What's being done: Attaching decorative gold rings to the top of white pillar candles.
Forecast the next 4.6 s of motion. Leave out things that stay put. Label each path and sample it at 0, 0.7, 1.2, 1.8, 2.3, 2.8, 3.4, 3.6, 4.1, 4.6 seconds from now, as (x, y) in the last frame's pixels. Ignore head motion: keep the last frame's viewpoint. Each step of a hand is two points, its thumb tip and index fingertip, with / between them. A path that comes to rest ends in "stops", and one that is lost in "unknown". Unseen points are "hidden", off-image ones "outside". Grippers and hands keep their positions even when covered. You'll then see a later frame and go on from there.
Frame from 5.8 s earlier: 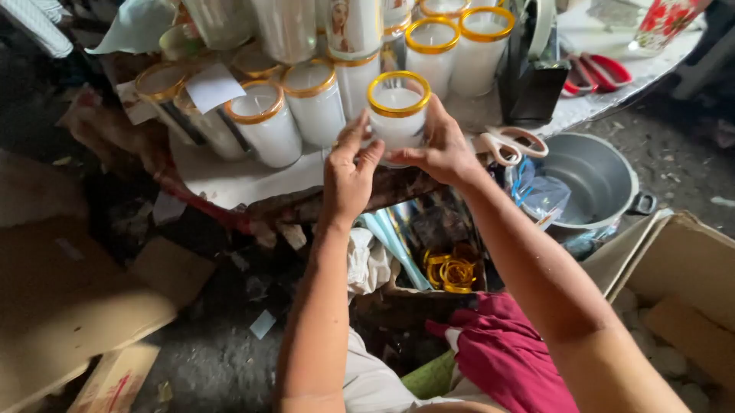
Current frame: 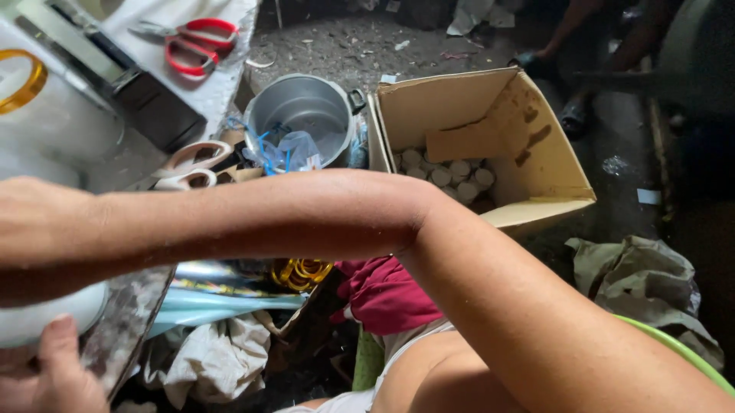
white candle in clear glass: (46, 312) (1, 299) outside outside outside outside (9, 282) (28, 285) (57, 283) outside
scissors with pale pink handles: (178, 170) (178, 170) (174, 181) (106, 184) (40, 210) (126, 136) (136, 186) (140, 187) (151, 188) (151, 188)
left hand: (64, 320)/(43, 312) (73, 308)/outside outside outside outside outside (91, 267)/outside (115, 257)/outside (135, 279)/outside (63, 296)/outside
right hand: outside/(4, 269) (16, 140)/(63, 144) (188, 182)/(187, 164) (182, 188)/(136, 170) (90, 203)/(112, 195) (138, 144)/(172, 143) (172, 174)/(182, 182) (161, 215)/(136, 209) (235, 282)/(221, 275) (275, 297)/(264, 290)

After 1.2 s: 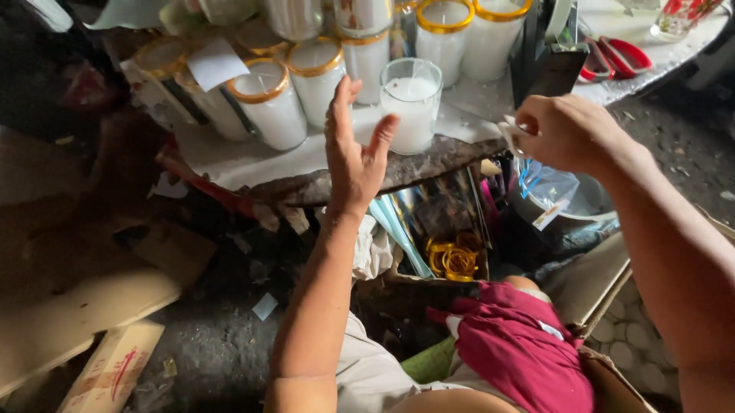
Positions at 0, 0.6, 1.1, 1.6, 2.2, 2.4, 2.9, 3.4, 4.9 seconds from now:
white candle in clear glass: (410, 107) (410, 107) (410, 107) (410, 107) (417, 105) (414, 113) (433, 124) (426, 102) (463, 204)
scissors with pale pink handles: (508, 130) (511, 101) (478, 86) (538, 84) (486, 113) (494, 116) (517, 123) stops
left hand: (397, 120)/(348, 77) (411, 55)/(414, 2) (409, 52)/(409, 1) (412, 13)/(369, 3) (440, 132)/(390, 83) (444, 138)/(386, 98) (444, 158)/(405, 98) (446, 133)/(415, 86) (461, 231)/(434, 178)
right hand: (521, 138)/(529, 128) (550, 140)/(539, 108) (510, 104)/(517, 110) (544, 95)/(557, 110) (511, 125)/(507, 135) (504, 141)/(501, 126) (473, 216)/(472, 204) (470, 250)/(469, 240) (554, 204)/(576, 209)

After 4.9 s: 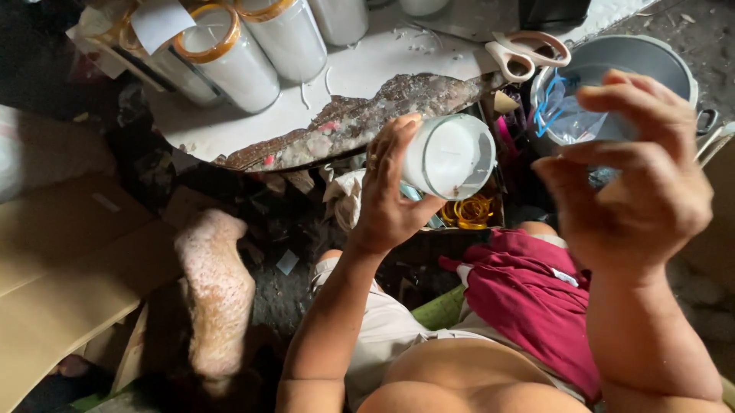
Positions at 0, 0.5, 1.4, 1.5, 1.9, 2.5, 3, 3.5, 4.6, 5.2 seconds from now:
white candle in clear glass: (448, 157) (495, 186) (470, 186) (481, 197) (491, 191) (364, 115) (360, 100) (368, 108) (373, 114) (366, 125)
scissors with pale pink handles: (511, 50) (511, 50) (511, 50) (511, 50) (511, 50) (476, 40) (504, 43) (432, 140) (437, 122) (463, 94)
left hand: (452, 186)/(410, 130) (478, 204)/(472, 159) (473, 209)/(439, 156) (474, 223)/(446, 167) (502, 243)/(452, 169) (386, 158)/(325, 103) (389, 151)/(330, 97) (386, 151)/(331, 97) (388, 152)/(343, 108) (379, 167)/(329, 116)
right hand: (541, 154)/(569, 158) (602, 170)/(614, 139) (521, 225)/(523, 156) (559, 222)/(554, 154) (515, 212)/(507, 164) (499, 54)/(505, 57) (514, 52)/(501, 33) (428, 153)/(418, 129) (432, 148)/(426, 110) (470, 117)/(450, 79)

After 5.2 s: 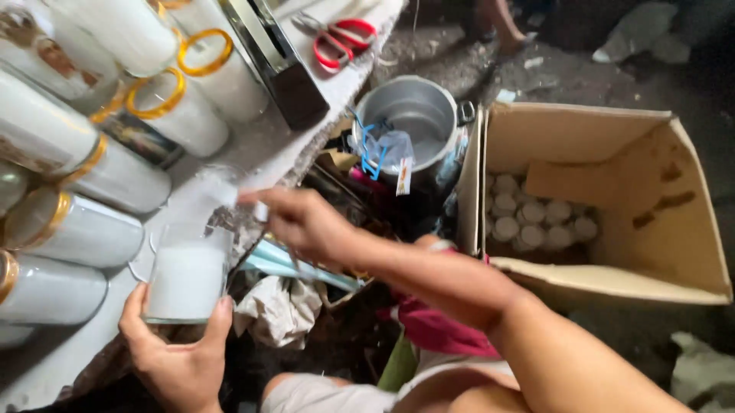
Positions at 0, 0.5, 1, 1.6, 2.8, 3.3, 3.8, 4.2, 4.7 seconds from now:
white candle in clear glass: (187, 273) (202, 278) (184, 262) (179, 285) (188, 263) (189, 282) (202, 299) (227, 317) (178, 261)
scissors with pale pink handles: (255, 206) (253, 234) (243, 228) (210, 281) (237, 294) (272, 215) (253, 276) (223, 180) (277, 160)
left hand: (222, 299)/(143, 287) (239, 289)/(162, 285) (228, 282)/(119, 278) (230, 278)/(143, 278) (221, 286)/(138, 273) (228, 301)/(149, 290) (193, 331)/(194, 315) (192, 368)/(226, 303) (242, 266)/(178, 271)
right hand: (276, 216)/(239, 200) (265, 252)/(243, 229) (256, 244)/(232, 222) (242, 292)/(208, 274) (260, 285)/(237, 303) (280, 215)/(257, 197) (275, 279)/(265, 288) (241, 184)/(217, 178) (299, 255)/(287, 245)

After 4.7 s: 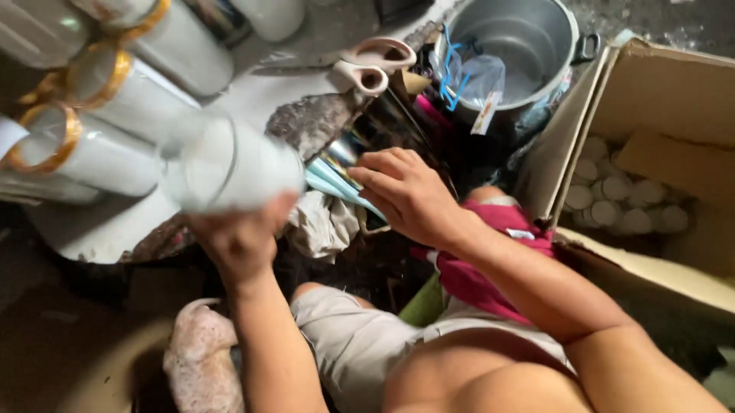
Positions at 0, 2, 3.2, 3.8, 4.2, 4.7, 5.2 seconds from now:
white candle in clear glass: (230, 166) hidden (238, 121) (247, 100) stops
gold decorative ring: hidden (398, 147) (226, 79) (223, 65) (231, 70) stops
right hand: (361, 189)/(348, 174) (406, 148)/(405, 146) (214, 40)/(231, 48) (264, 71)/(239, 39) outside (455, 52)/outside (469, 136)/(483, 110)

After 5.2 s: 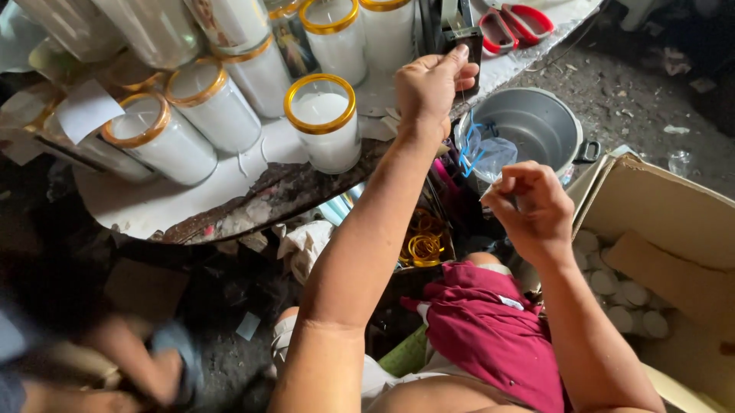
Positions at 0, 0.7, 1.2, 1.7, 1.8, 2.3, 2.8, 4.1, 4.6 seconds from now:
strip of clear tape: (487, 190) (455, 147) (398, 143) (389, 170) (401, 145) (340, 113) hidden hidden hidden
left hand: (467, 50)/(470, 56) (328, 138)/(335, 125) (283, 126)/(275, 109) (365, 110)/(283, 82) (365, 120)/(287, 82) (342, 159)/(274, 73) (353, 153)/(285, 80) (334, 134)/(290, 68) (328, 131)/(280, 58)
right hand: (488, 195)/(505, 176) (476, 153)/(487, 131) (413, 143)/(412, 131) (401, 164)/(404, 172) (415, 128)/(417, 146) (342, 123)/(331, 109) (360, 166)/(362, 170) (335, 92)/(328, 68) (353, 84)/(344, 87)

